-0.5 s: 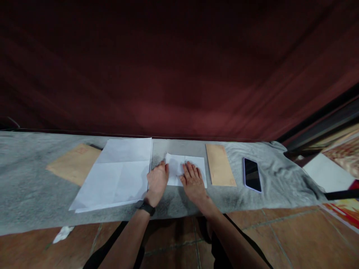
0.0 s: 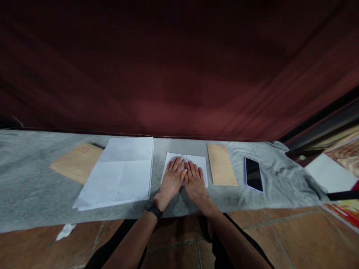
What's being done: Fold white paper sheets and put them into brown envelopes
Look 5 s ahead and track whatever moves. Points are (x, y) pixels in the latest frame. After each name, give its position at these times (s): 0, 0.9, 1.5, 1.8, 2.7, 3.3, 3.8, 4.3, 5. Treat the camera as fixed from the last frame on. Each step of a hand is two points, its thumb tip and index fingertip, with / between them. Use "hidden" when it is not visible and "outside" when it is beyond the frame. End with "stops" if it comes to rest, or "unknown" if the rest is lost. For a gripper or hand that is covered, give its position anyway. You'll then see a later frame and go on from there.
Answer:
left hand: (183, 170)/(183, 161) (172, 169)/(168, 157) (179, 169)/(180, 158) (174, 168)/(171, 157) (181, 175)/(181, 164) (170, 174)/(168, 164) (167, 175)/(169, 166) (168, 166)/(169, 157) (169, 168)/(164, 157)
right hand: (187, 176)/(186, 165) (196, 174)/(201, 165) (184, 168)/(188, 158) (189, 168)/(194, 158) (187, 176)/(189, 164) (195, 163)/(196, 156) (196, 164)/(196, 163) (196, 162)/(198, 165) (195, 172)/(196, 172)

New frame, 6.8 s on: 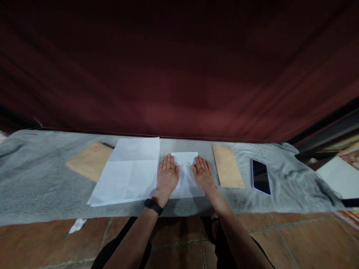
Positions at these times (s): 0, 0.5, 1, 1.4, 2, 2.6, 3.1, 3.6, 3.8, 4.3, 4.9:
left hand: (177, 167)/(173, 157) (181, 168)/(181, 157) (179, 169)/(176, 157) (182, 184)/(184, 169) (177, 184)/(174, 170) (188, 196)/(189, 181) (186, 180)/(187, 167) (178, 168)/(175, 158) (174, 167)/(172, 157) (178, 163)/(177, 159) (170, 156)/(167, 150)
right hand: (193, 167)/(196, 158) (183, 163)/(183, 155) (193, 165)/(197, 156) (186, 183)/(187, 169) (198, 183)/(199, 169) (193, 189)/(192, 175) (189, 175)/(189, 164) (190, 167)/(192, 157) (191, 166)/(195, 156) (190, 164)/(192, 156) (198, 158)/(194, 159)

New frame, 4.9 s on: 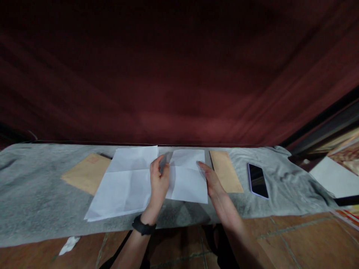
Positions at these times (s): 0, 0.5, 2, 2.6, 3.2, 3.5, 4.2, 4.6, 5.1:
folded white paper sheet: (186, 175) (184, 184) stops
left hand: (169, 164)/(166, 158) (172, 183)/(171, 169) (183, 207)/(187, 189) (185, 185)/(186, 170) (179, 175)/(177, 164) (176, 175)/(173, 165) (182, 184)/(181, 172) (185, 207)/(186, 188) (177, 215)/(187, 202)
right hand: (197, 165)/(193, 166) (196, 173)/(196, 166) (185, 208)/(186, 189) (192, 179)/(191, 169) (185, 174)/(187, 164) (191, 175)/(193, 164) (191, 185)/(190, 173) (205, 195)/(194, 185) (210, 211)/(192, 197)

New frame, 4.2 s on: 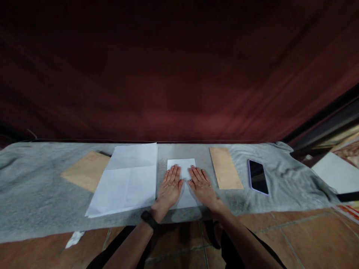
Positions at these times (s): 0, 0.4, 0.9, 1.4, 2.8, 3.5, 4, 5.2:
left hand: (181, 181)/(180, 169) (184, 203)/(185, 185) (176, 211)/(186, 198) (176, 201)/(183, 195) (168, 181)/(166, 187) (168, 175)/(166, 175) (168, 174)/(165, 174) (189, 183)/(183, 170)
right hand: (190, 182)/(188, 170) (204, 191)/(193, 181) (208, 207)/(191, 194) (203, 201)/(190, 193) (193, 176)/(194, 179) (193, 172)/(196, 172) (194, 170)/(197, 169) (185, 184)/(182, 171)

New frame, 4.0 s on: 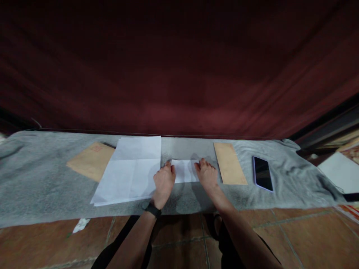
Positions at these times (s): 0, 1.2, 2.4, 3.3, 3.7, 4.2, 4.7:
left hand: (171, 167)/(169, 167) (193, 177)/(187, 163) (181, 175)/(177, 164) (185, 179)/(182, 168) (185, 174)/(185, 163) (183, 173)/(178, 162) (186, 172)/(182, 162)
right hand: (197, 164)/(200, 164) (189, 178)/(186, 165) (191, 177)/(190, 166) (196, 173)/(196, 162) (191, 172)/(190, 162) (200, 168)/(200, 165) (198, 169)/(197, 167)

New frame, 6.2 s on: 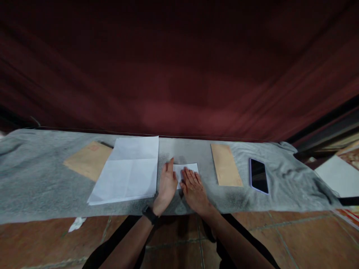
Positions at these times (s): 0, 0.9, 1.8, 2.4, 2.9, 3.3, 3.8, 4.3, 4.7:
left hand: (172, 172)/(173, 159) (176, 184)/(173, 169) (180, 181)/(179, 168) (176, 183)/(175, 169) (177, 183)/(176, 169) (175, 183)/(174, 170) (178, 186)/(179, 171) (182, 191)/(183, 176) (180, 191)/(178, 175)
right hand: (183, 184)/(181, 172) (194, 181)/(195, 169) (186, 179)/(185, 167) (195, 179)/(195, 166) (186, 188)/(185, 173) (188, 189)/(189, 174) (191, 188)/(194, 173) (186, 186)/(184, 173) (188, 184)/(187, 172)

